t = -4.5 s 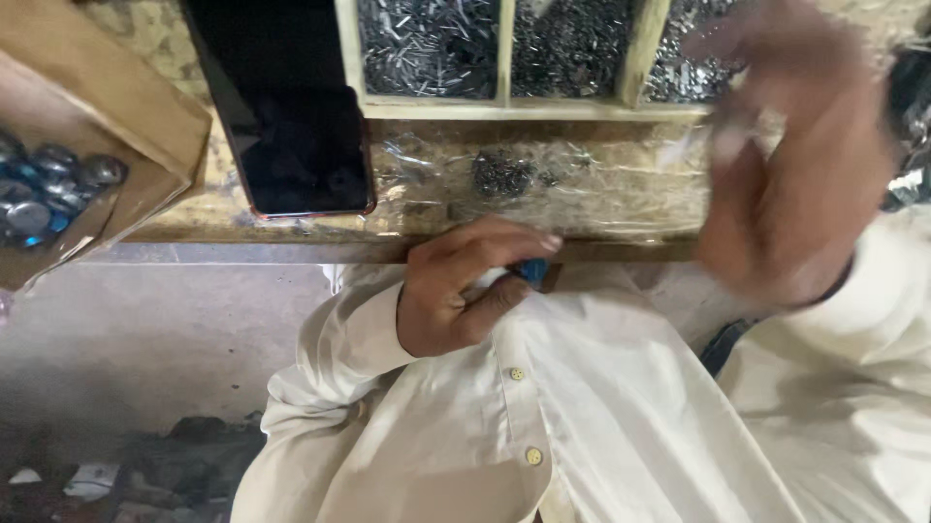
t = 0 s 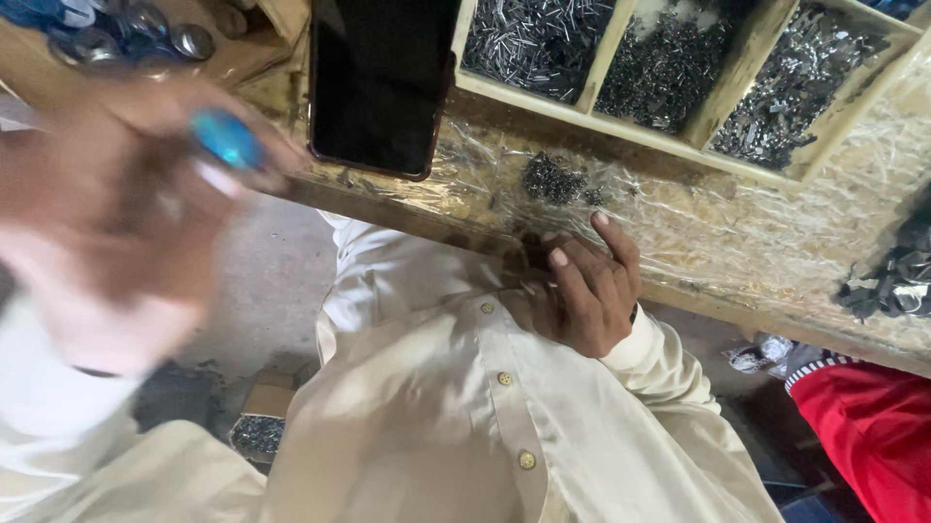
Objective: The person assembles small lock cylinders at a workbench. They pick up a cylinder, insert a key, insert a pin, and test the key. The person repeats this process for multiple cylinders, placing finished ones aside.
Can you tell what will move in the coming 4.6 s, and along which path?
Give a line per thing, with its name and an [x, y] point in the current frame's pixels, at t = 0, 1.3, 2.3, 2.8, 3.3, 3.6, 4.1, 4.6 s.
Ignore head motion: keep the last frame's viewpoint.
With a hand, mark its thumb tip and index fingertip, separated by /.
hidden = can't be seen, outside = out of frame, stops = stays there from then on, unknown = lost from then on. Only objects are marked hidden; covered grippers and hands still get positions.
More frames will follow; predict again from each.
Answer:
blue-capped lock cylinder: [225, 141] [536, 282] [548, 303] [550, 311] hidden hidden hidden hidden
black-headed keys on a tie: hidden hidden [614, 320] [576, 300] hidden hidden hidden hidden
left hand: [254, 149]/[253, 127] [542, 288]/[550, 265] [540, 310]/[561, 278] [523, 324]/[558, 283] [543, 323]/[555, 260] [554, 326]/[560, 269] [553, 331]/[556, 279] [532, 347]/[526, 331]

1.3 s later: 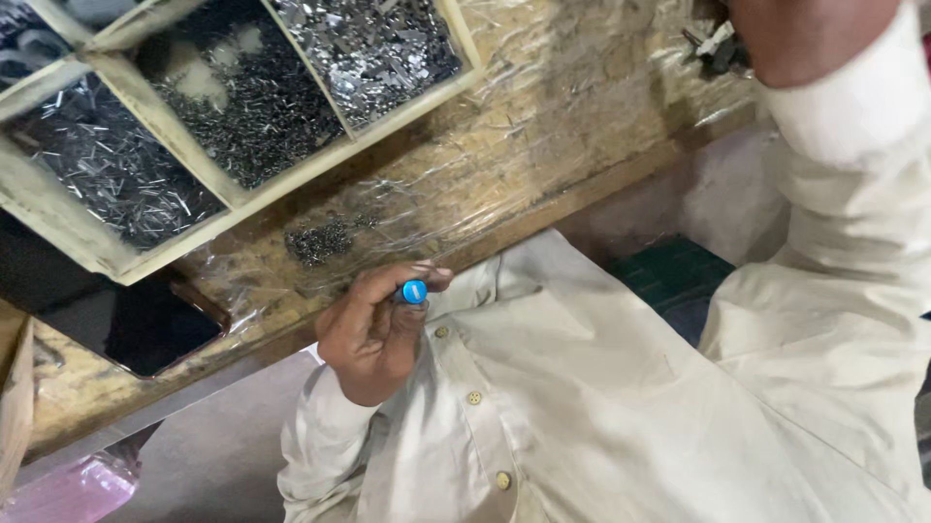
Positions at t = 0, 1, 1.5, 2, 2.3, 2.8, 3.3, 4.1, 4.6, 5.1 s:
blue-capped lock cylinder: [413, 292] [441, 298] [457, 298] hidden hidden hidden hidden hidden hidden hidden
black-headed keys on a tie: hidden [492, 272] [467, 273] hidden hidden hidden hidden hidden hidden hidden
small metal lock pin: hidden hidden hidden hidden hidden hidden [450, 328] [440, 359] [429, 300] [427, 306]
left hand: [418, 294]/[417, 265] [452, 301]/[419, 276] [459, 318]/[435, 274] [458, 313]/[396, 270] [465, 309]/[408, 272] [458, 319]/[411, 283] [454, 345]/[436, 338] [437, 351]/[434, 338] [420, 309]/[413, 300] [425, 310]/[415, 301]

